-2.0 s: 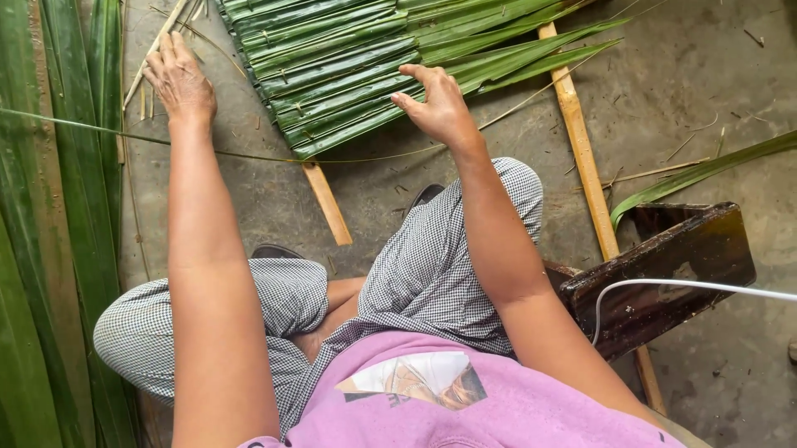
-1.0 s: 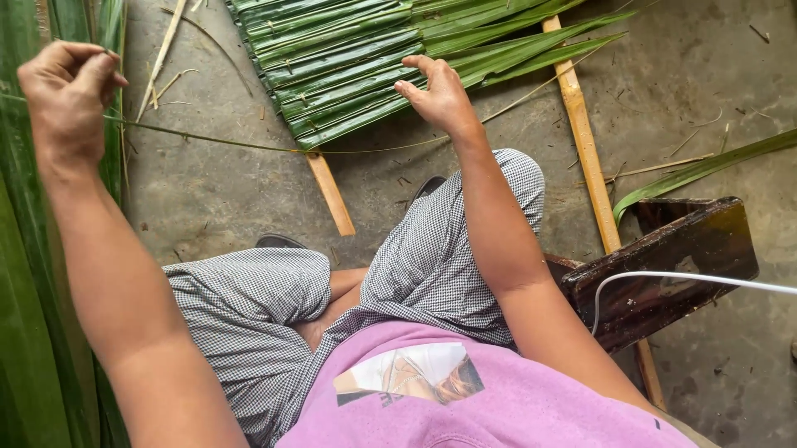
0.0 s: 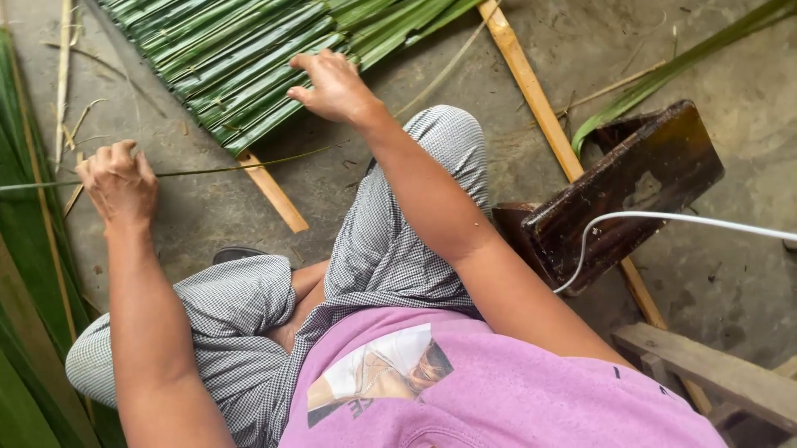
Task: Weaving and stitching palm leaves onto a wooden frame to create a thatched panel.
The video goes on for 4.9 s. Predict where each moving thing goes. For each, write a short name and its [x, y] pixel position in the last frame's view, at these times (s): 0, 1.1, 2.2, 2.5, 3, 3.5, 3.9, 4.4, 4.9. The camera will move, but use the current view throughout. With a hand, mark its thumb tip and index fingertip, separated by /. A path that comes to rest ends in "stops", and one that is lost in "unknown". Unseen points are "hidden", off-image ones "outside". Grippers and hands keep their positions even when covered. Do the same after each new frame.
long green leaf midrib: [230, 169] [230, 169] [230, 169] [230, 169] [230, 169] [248, 157] [262, 128] [266, 115] [250, 106]
thin green and cream stitching strip: [131, 124] [199, 125] [194, 132] [191, 142] [156, 169] [145, 175] [158, 167] [156, 165] [192, 170]
left hand: [136, 155]/[130, 142] [156, 132]/[162, 126] [168, 146]/[172, 142] [153, 152]/[158, 146] [143, 182]/[147, 185] [139, 197]/[140, 188] [128, 185]/[135, 179] [141, 158]/[150, 160] [238, 155]/[233, 144]
right hand: [292, 92]/[292, 62] [598, 27]/[610, 37] unknown

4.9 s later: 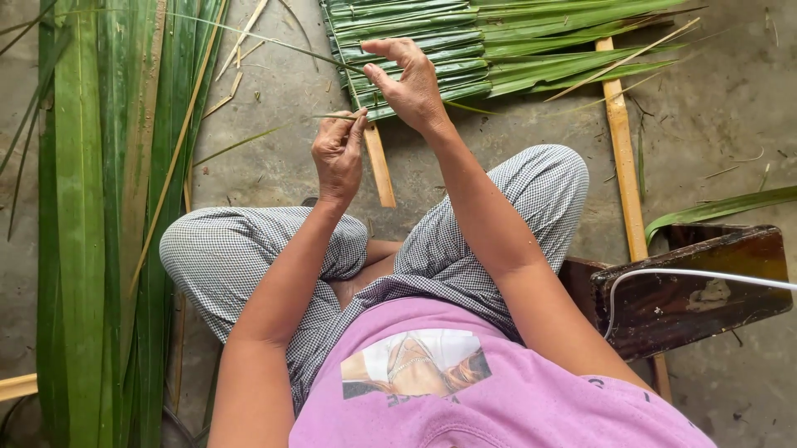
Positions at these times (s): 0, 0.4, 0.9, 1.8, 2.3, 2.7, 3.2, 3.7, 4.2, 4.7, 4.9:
long green leaf midrib: [398, 85] [409, 68] stops
thin green and cream stitching strip: [318, 117] [244, 109] [95, 169] [87, 277] [128, 254] [324, 178] [467, 119] [531, 46] [456, 112] [455, 95] [457, 85]
left hand: [366, 122]/[367, 110] [262, 101]/[272, 100] outside/[16, 232] [54, 295]/[71, 269] [100, 262]/[117, 236] [393, 211]/[410, 219] [442, 185]/[451, 191] [473, 222]/[469, 188] [450, 220]/[453, 202] [439, 213]/[445, 199] [407, 181]/[410, 170]
right hand: [365, 70]/[362, 46] [363, 80]/[354, 61] [340, 114]/[327, 94] [295, 225]/[276, 203] [294, 236]/[280, 220] [306, 114]/[289, 173] [515, 1]/outside outside [453, 80]/[449, 78] [455, 78]/[456, 65] [463, 67]/[463, 54]

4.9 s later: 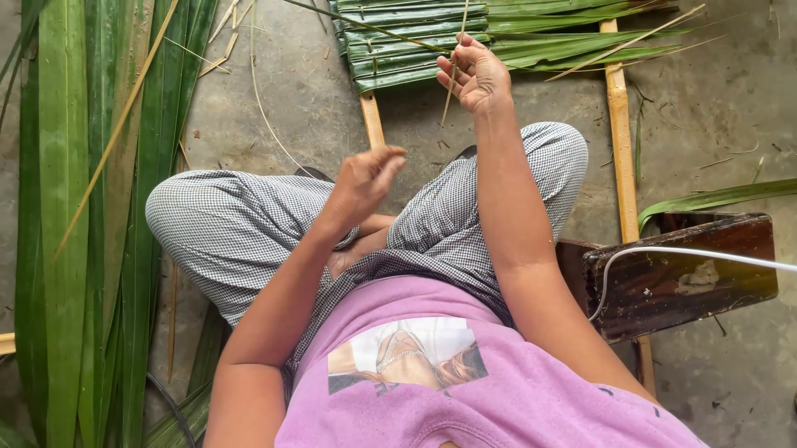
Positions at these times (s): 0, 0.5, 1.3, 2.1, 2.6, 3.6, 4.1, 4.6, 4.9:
thin green and cream stitching strip: [455, 68] [505, 11] [561, 5] outside [531, 6] [505, 128] [437, 146] [509, 73] [508, 88]
left hand: [399, 165]/[403, 153] [327, 18]/[331, 11] outside outside [265, 78]/[284, 69] [252, 55]/[254, 43] outside outside outside
right hand: [462, 49]/[462, 35] [503, 23]/[503, 4] outside [558, 7]/outside [532, 11]/outside [504, 27]/[505, 12] [518, 1]/outside [527, 65]/[496, 43] [509, 106]/[509, 51]

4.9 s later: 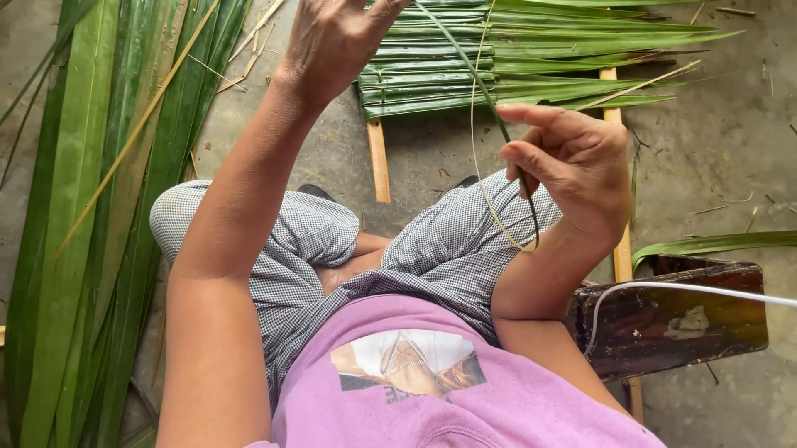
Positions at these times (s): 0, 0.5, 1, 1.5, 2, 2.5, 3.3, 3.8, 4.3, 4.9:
stitched palm leaf panel on a bamboo slat: [471, 55] [471, 55] [471, 55] [471, 55] [471, 55] [471, 55] [471, 55] [471, 55] [471, 55] [473, 73]
thin green and cream stitching strip: [508, 137] [529, 137] [573, 117] [299, 75] [320, 100] [347, 93] [343, 90] [333, 92] [316, 89] [329, 63]
left hand: [384, 1]/outside [351, 35]/outside [273, 73]/[276, 66] [302, 73]/[308, 79] [318, 88]/[324, 89] [348, 107]/[349, 111] [351, 107]/[346, 107] [357, 120]/[348, 123] [335, 103]/[330, 106] [347, 82]/[344, 80]
right hand: [508, 155]/[510, 107] [545, 174]/[544, 124] [587, 142]/[584, 96] [482, 102]/[544, 36] [339, 134]/[337, 143] [354, 130]/[348, 141] [357, 133]/[358, 131] [379, 119]/[378, 120] [413, 140]/[420, 144] [404, 106]/[395, 125]

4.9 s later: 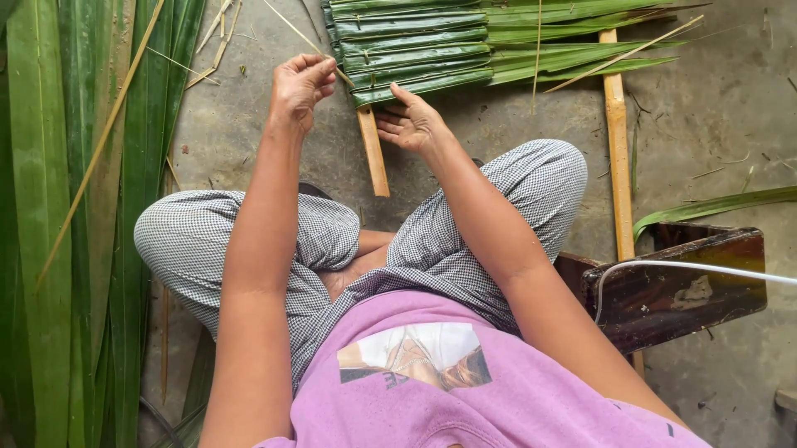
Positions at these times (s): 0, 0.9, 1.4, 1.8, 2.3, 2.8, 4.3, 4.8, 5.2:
stitched palm leaf panel on a bamboo slat: [463, 44] [486, 44] [486, 46] [484, 48] [481, 47] stops
thin green and cream stitching strip: [311, 44] [364, 26] [369, 25] [368, 27] [362, 23] [362, 24] [374, 26] [371, 26] [368, 29]
left hand: [332, 62]/[328, 60] [364, 21]/[357, 26] [372, 42]/[369, 45] [372, 36]/[366, 37] [368, 74]/[371, 66] [379, 91]/[374, 78] [377, 90]/[374, 90] [374, 87]/[376, 75] [367, 91]/[369, 79]
right hand: [394, 85]/[385, 105] [407, 57]/[387, 80] [402, 59]/[390, 80] [401, 59]/[387, 78] [402, 55]/[387, 75] [400, 51]/[386, 72] [394, 61]/[394, 76] stops

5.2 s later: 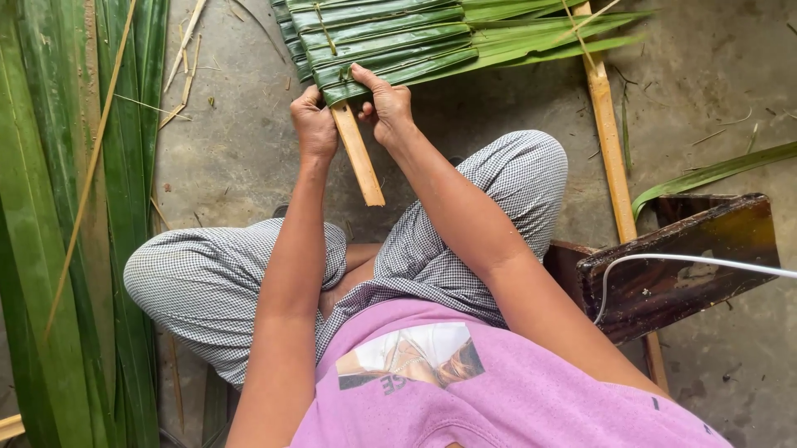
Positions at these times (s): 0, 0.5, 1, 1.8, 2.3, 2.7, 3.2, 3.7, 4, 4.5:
thin green and cream stitching strip: [327, 37] [335, 66] [342, 37] [379, 56] [338, 48] [334, 48] [341, 46] [339, 64] [351, 67] [410, 91]
left hand: [337, 99]/[337, 87] [342, 83]/[341, 77] outside [360, 13]/[365, 11] [350, 24]/[353, 19] [346, 31]/[349, 26] [330, 31]/[341, 15] [353, 101]/[355, 95] [370, 105]/[363, 115] [415, 193]/[414, 120]
right hand: [358, 69]/[358, 79] [353, 80]/[358, 93] [357, 82]/[370, 99] [370, 74]/[367, 97] [368, 74]/[365, 98] [370, 78]/[366, 99] [373, 74]/[367, 94] [363, 88]/[372, 102] [369, 82]/[378, 105] [373, 102]/[367, 120]

